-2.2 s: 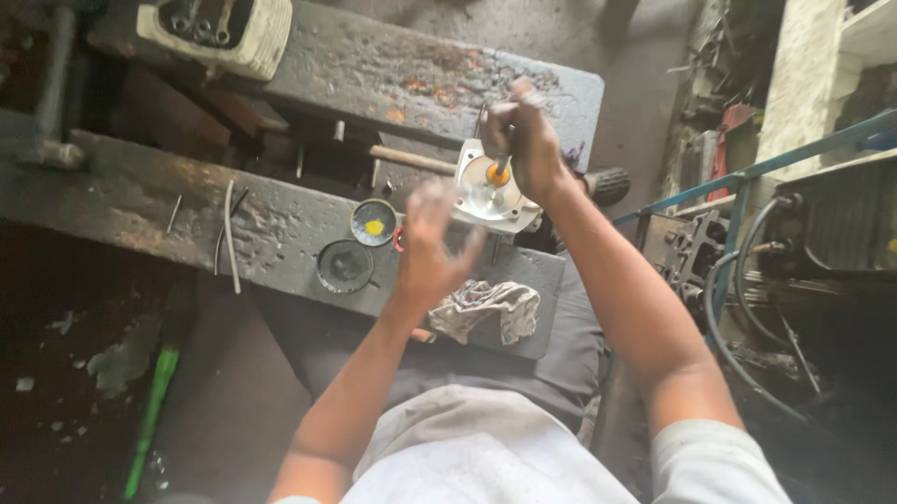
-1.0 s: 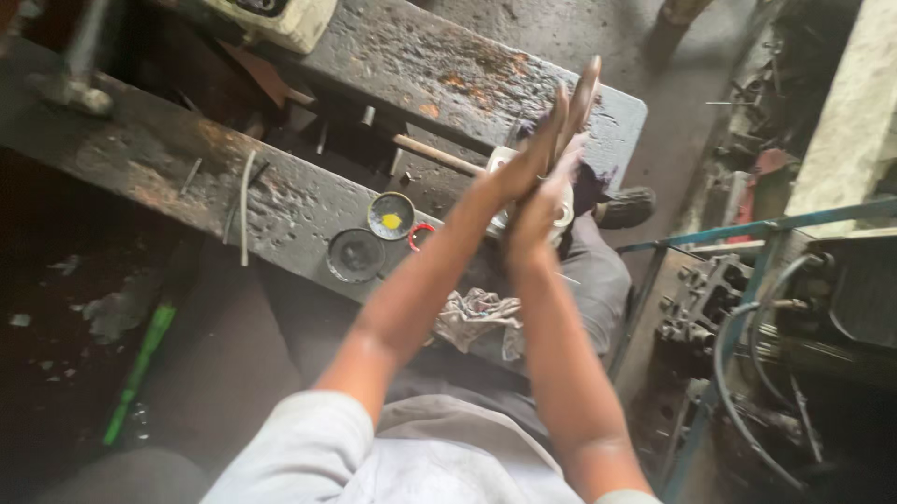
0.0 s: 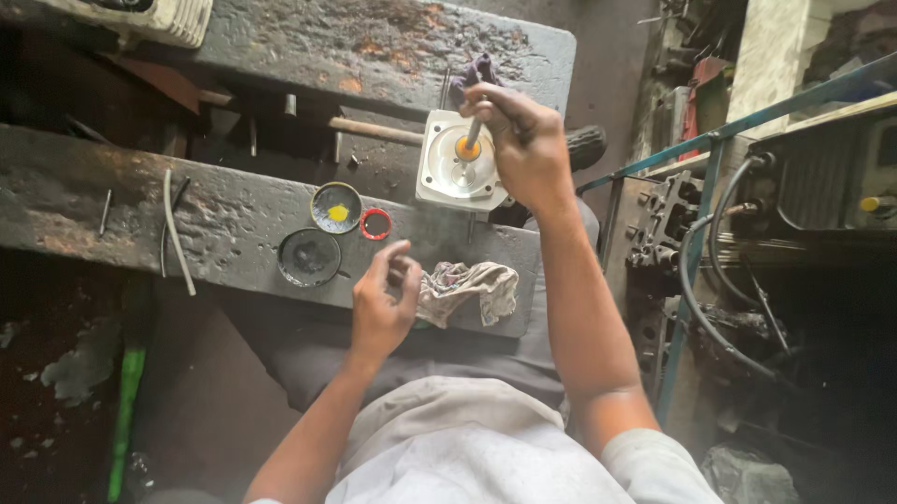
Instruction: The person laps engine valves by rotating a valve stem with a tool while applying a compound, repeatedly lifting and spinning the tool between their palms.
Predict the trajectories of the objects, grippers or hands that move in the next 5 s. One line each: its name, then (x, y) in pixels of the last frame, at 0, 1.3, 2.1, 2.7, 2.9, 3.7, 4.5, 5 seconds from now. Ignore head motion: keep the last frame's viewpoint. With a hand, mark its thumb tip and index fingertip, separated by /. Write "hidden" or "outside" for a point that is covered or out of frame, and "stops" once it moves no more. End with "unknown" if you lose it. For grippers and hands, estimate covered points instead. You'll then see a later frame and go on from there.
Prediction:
valve lapping stick with orange suction cup: (474, 133) (606, 225) (608, 256) (594, 269) (576, 290) (540, 328) (523, 346) (475, 184)
crumpled whitish rag: (468, 293) (466, 240) (478, 248) (455, 267) (458, 301) (473, 281) (468, 343) (467, 308)
left hand: (416, 270)/(405, 245) (470, 199)/(460, 186) (513, 243)/(466, 181) (459, 273)/(449, 270) (452, 281)/(453, 287) (450, 281)/(469, 270) (477, 313)/(479, 327) (482, 308)/(472, 296)
right hand: (475, 104)/(464, 85) (666, 190)/(641, 186) (656, 224)/(632, 220) (671, 269)/(650, 274) (704, 271)/(635, 308) (603, 368)/(560, 358) (560, 403)/(523, 373) (508, 129)/(509, 177)

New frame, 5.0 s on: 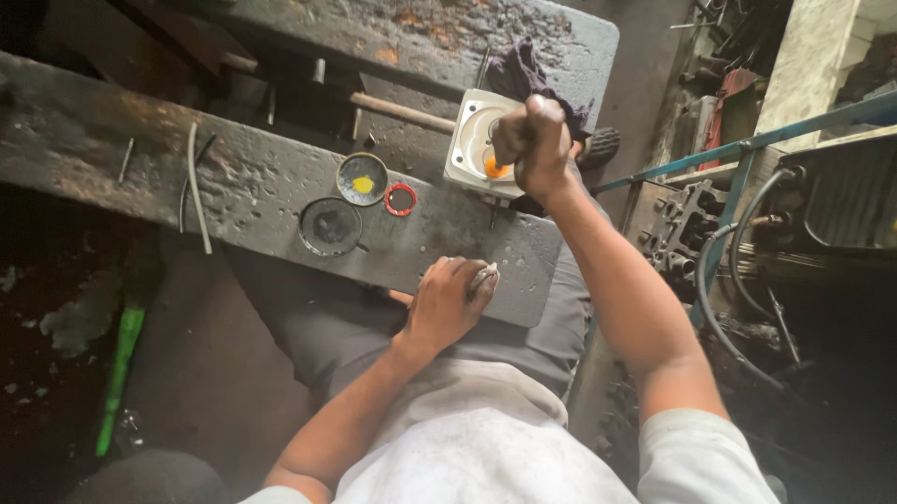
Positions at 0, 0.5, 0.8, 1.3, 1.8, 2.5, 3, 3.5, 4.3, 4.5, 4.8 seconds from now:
valve lapping stick with orange suction cup: (503, 154) (497, 156) (496, 153) (500, 150) (511, 135) (507, 141) (503, 142) (503, 145) (500, 143) (503, 137) (508, 129)
left hand: (495, 283)/(485, 271) (487, 296)/(492, 281) (488, 295)/(485, 285) (499, 277)/(489, 266) (495, 269)/(486, 261) (496, 272)/(487, 265) (494, 264)/(487, 256) (475, 257)/(456, 235) (544, 160)/(533, 91) (493, 21)/outside (463, 191)/(458, 136)
right hand: (545, 99)/(537, 152) (514, 96)/(521, 149) (530, 86)/(526, 142) (546, 86)/(533, 137) (535, 103)/(531, 82) (507, 116)/(527, 107) (508, 116)/(517, 104) (545, 50)/(533, 110) (582, 25)/(547, 46) (504, 106)/(477, 122) (600, 8)/(559, 17)

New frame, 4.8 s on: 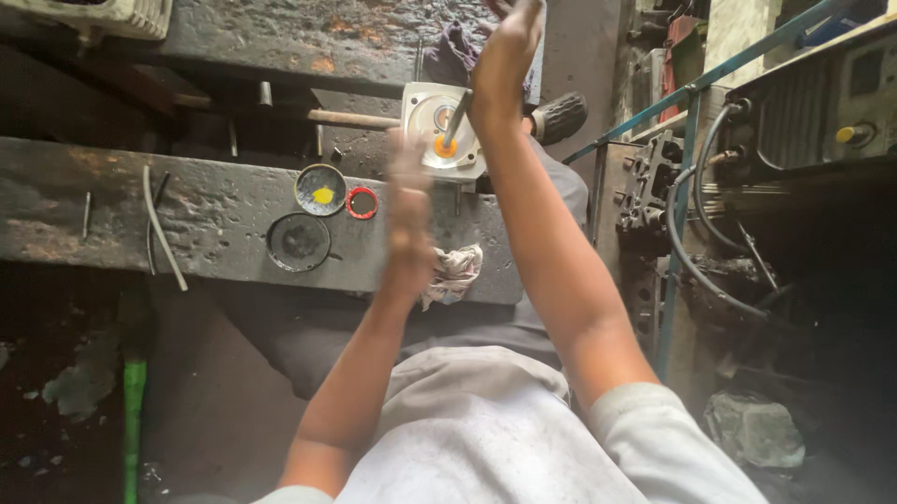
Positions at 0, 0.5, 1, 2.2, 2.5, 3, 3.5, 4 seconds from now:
valve lapping stick with orange suction cup: (457, 119) (449, 134) (441, 122) (439, 131) (455, 120) (443, 130) stops
left hand: (409, 193)/(400, 137) (290, 170)/(312, 141) (451, 9)/outside (397, 29)/outside (490, 204)/(455, 130) (332, 176)/(330, 151) (338, 174)/(343, 152) (314, 174)/(323, 153)
right hand: outside (492, 28)/(481, 79) (460, 80)/(451, 75) (459, 107)/(469, 74) outside (447, 28)/(452, 73) (445, 34)/(460, 91) (445, 30)/(454, 66)

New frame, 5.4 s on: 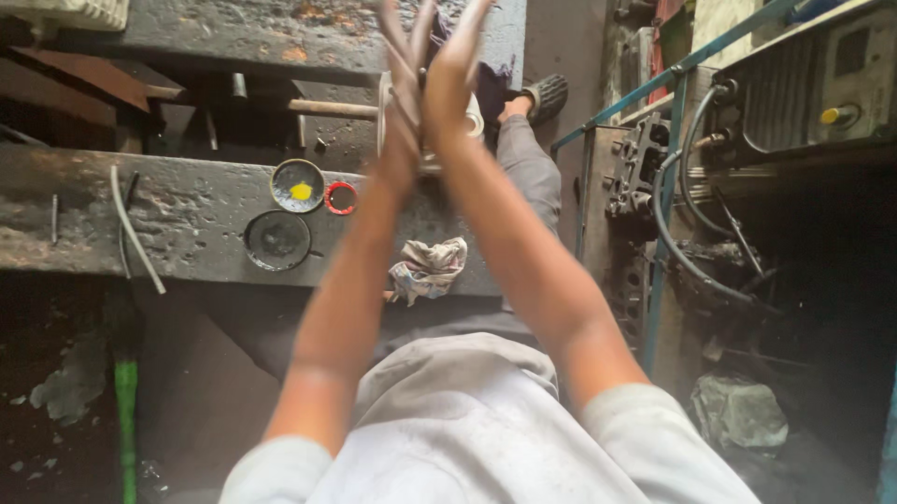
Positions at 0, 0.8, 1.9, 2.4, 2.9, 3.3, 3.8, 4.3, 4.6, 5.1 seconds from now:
valve lapping stick with orange suction cup: hidden hidden (447, 97) (429, 123) (440, 117) (436, 116) (433, 110) (437, 114) (438, 116) (430, 111)
left hand: (421, 107)/(402, 45) (427, 138)/(407, 52) (452, 158)/(428, 87) (447, 152)/(446, 89) (424, 216)/(412, 160) (264, 192)/(265, 157) (359, 159)/(360, 125) (459, 154)/(430, 89) (420, 130)/(411, 68) (429, 156)/(401, 86)
right hand: (471, 12)/outside (489, 9)/(463, 16) outside (485, 7)/outside (492, 8)/(472, 18) (441, 38)/(454, 71) (469, 1)/(433, 50) unknown

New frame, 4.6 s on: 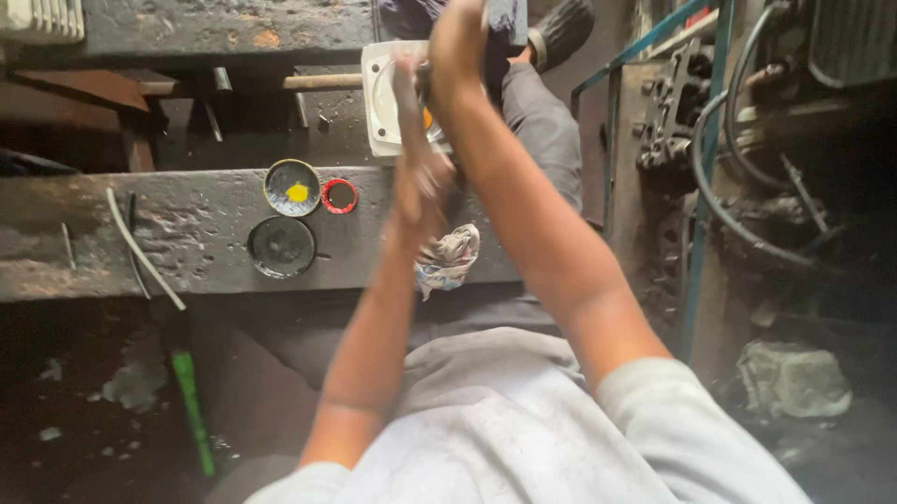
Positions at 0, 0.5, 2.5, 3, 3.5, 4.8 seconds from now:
valve lapping stick with orange suction cup: (426, 98) (418, 92) (400, 112) hidden hidden (415, 98)
left hand: (399, 126)/(385, 50) (416, 151)/(379, 70) (427, 148)/(392, 59) (374, 76)/(399, 7) (457, 266)/(401, 200) (331, 237)/(303, 188)
right hand: (456, 8)/(422, 25) (448, 3)/outside unknown

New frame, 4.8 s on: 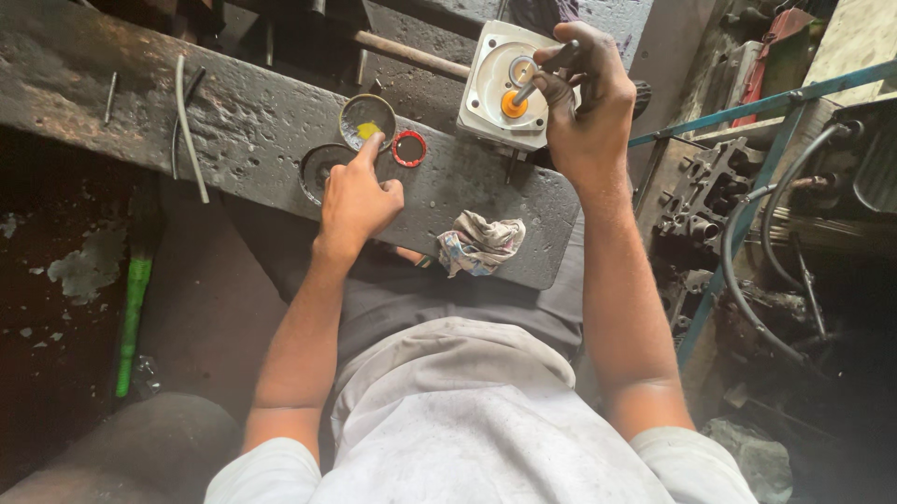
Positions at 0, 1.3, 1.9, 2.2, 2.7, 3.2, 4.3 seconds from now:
valve lapping stick with orange suction cup: (540, 77) (542, 78) (538, 87) (542, 70) (545, 71) (533, 96) (506, 95)
crumpled whitish rag: (479, 244) (479, 244) (479, 244) (479, 244) (479, 244) (503, 247) (467, 241)
left hand: (387, 185)/(377, 131) (478, 154)/(494, 96) (477, 150)/(496, 95) (480, 146)/(496, 91) (475, 146)/(502, 87) (503, 263)/(497, 223) (541, 33)/outside
right hand: (532, 74)/(561, 29) (558, 57)/(576, 27) (539, 66)/(558, 57) (530, 84)/(536, 63) (549, 66)/(545, 50) (522, 81)/(544, 76) (531, 81)/(505, 75)

